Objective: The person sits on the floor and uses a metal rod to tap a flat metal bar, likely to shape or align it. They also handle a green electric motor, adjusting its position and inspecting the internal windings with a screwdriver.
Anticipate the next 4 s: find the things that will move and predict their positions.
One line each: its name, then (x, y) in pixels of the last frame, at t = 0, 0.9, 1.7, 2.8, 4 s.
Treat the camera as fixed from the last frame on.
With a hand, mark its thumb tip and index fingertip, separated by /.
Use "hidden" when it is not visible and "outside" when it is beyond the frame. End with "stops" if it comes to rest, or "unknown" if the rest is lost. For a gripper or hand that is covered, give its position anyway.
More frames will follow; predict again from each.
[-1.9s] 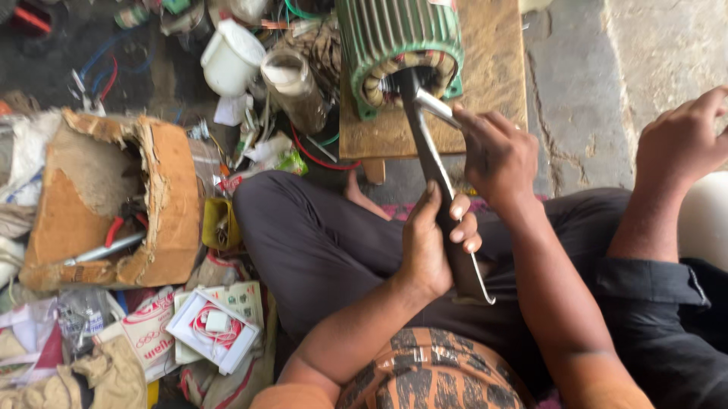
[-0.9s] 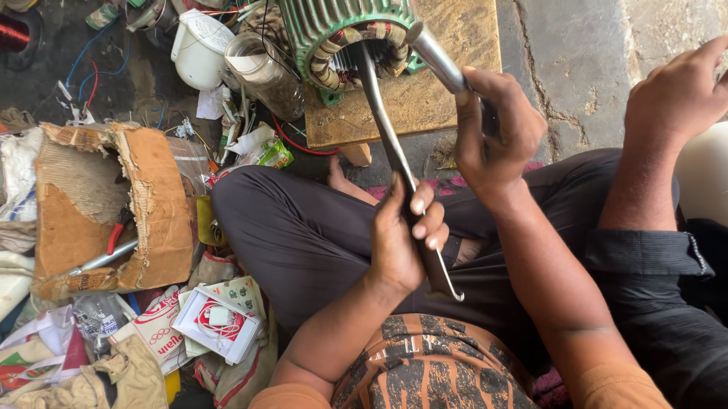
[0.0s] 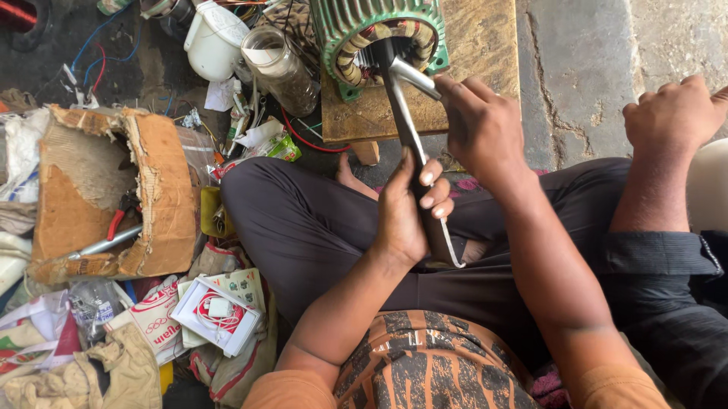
flat bent metal bar: (416, 157) (413, 148) (417, 174) (405, 189) (423, 208)
shiny metal rod: (435, 90) (481, 75) (434, 114) (462, 140) (442, 238)
left hand: (401, 152)/(420, 164) (395, 135)/(409, 147) (405, 168)/(421, 182) (400, 211)/(419, 230) (425, 263)/(438, 242)
right hand: (453, 102)/(441, 82) (486, 90)/(479, 72) (454, 120)/(438, 101) (474, 143)/(462, 122) (456, 246)/(454, 229)

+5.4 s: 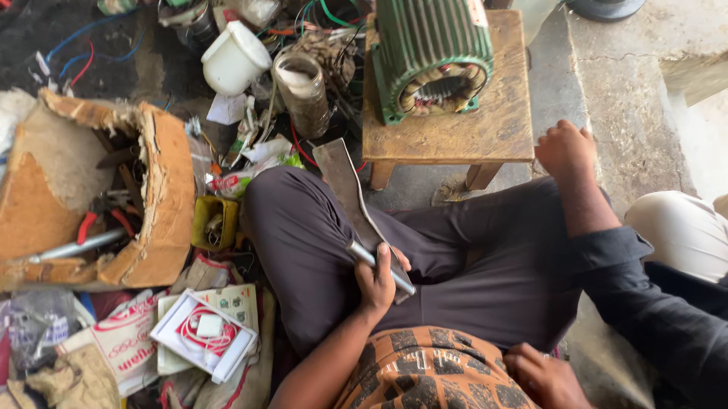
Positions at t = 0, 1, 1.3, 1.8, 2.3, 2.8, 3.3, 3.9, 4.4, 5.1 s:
flat bent metal bar: (357, 218) (340, 212) (338, 212) (337, 210) (339, 210) (338, 209) (337, 214) (338, 214) (337, 214) (344, 209)
shiny metal rod: (382, 268) (370, 260) (369, 259) (367, 258) (368, 258) (367, 258) (366, 260) (367, 261) (366, 262) (374, 255)
left hand: (384, 244)/(401, 264) (366, 236)/(388, 256) (364, 234)/(386, 253) (362, 234)/(386, 252) (363, 235)/(385, 253) (362, 235)/(386, 255) (362, 236)/(385, 255) (363, 237)/(384, 254) (363, 238)/(385, 255) (369, 228)/(385, 241)
right hand: (545, 164)/(556, 150) (542, 156)/(558, 144) (547, 152)/(560, 143) (548, 147)/(563, 139) (557, 147)/(567, 139) (560, 147)/(567, 140) (561, 145)/(566, 139) (555, 143)/(558, 142) (562, 148)/(564, 141) (559, 158)/(574, 142)

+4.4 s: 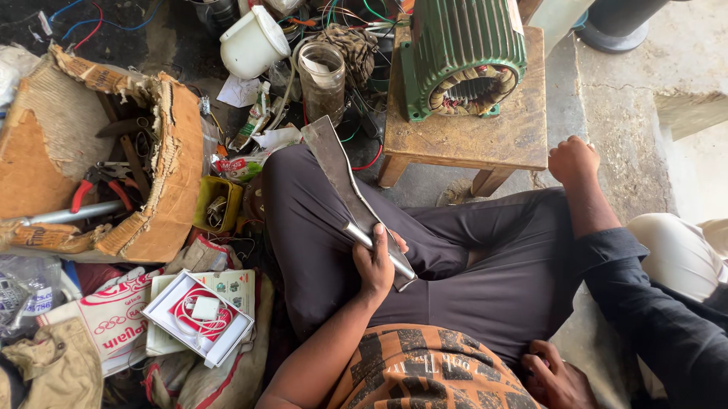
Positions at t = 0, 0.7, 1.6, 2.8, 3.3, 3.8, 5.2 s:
flat bent metal bar: (353, 201) (359, 198) (358, 196) (373, 237) stops
shiny metal rod: (379, 250) (384, 245) (386, 237) (450, 245) stops
black smartphone: hidden hidden hidden (517, 344) (531, 348) (532, 366) (473, 239)
left hand: (380, 225)/(398, 245) (384, 217)/(397, 232) (383, 212)/(389, 217) (520, 356)/(520, 328) (531, 351)/(536, 345) (525, 358)/(525, 354) (455, 230)/(452, 201)
right hand: (559, 166)/(561, 160) (554, 176)/(569, 162) (542, 167)/(549, 166) (534, 170)/(550, 166) (534, 162)/(550, 157) (530, 167)/(549, 154) (479, 253)/(477, 242)

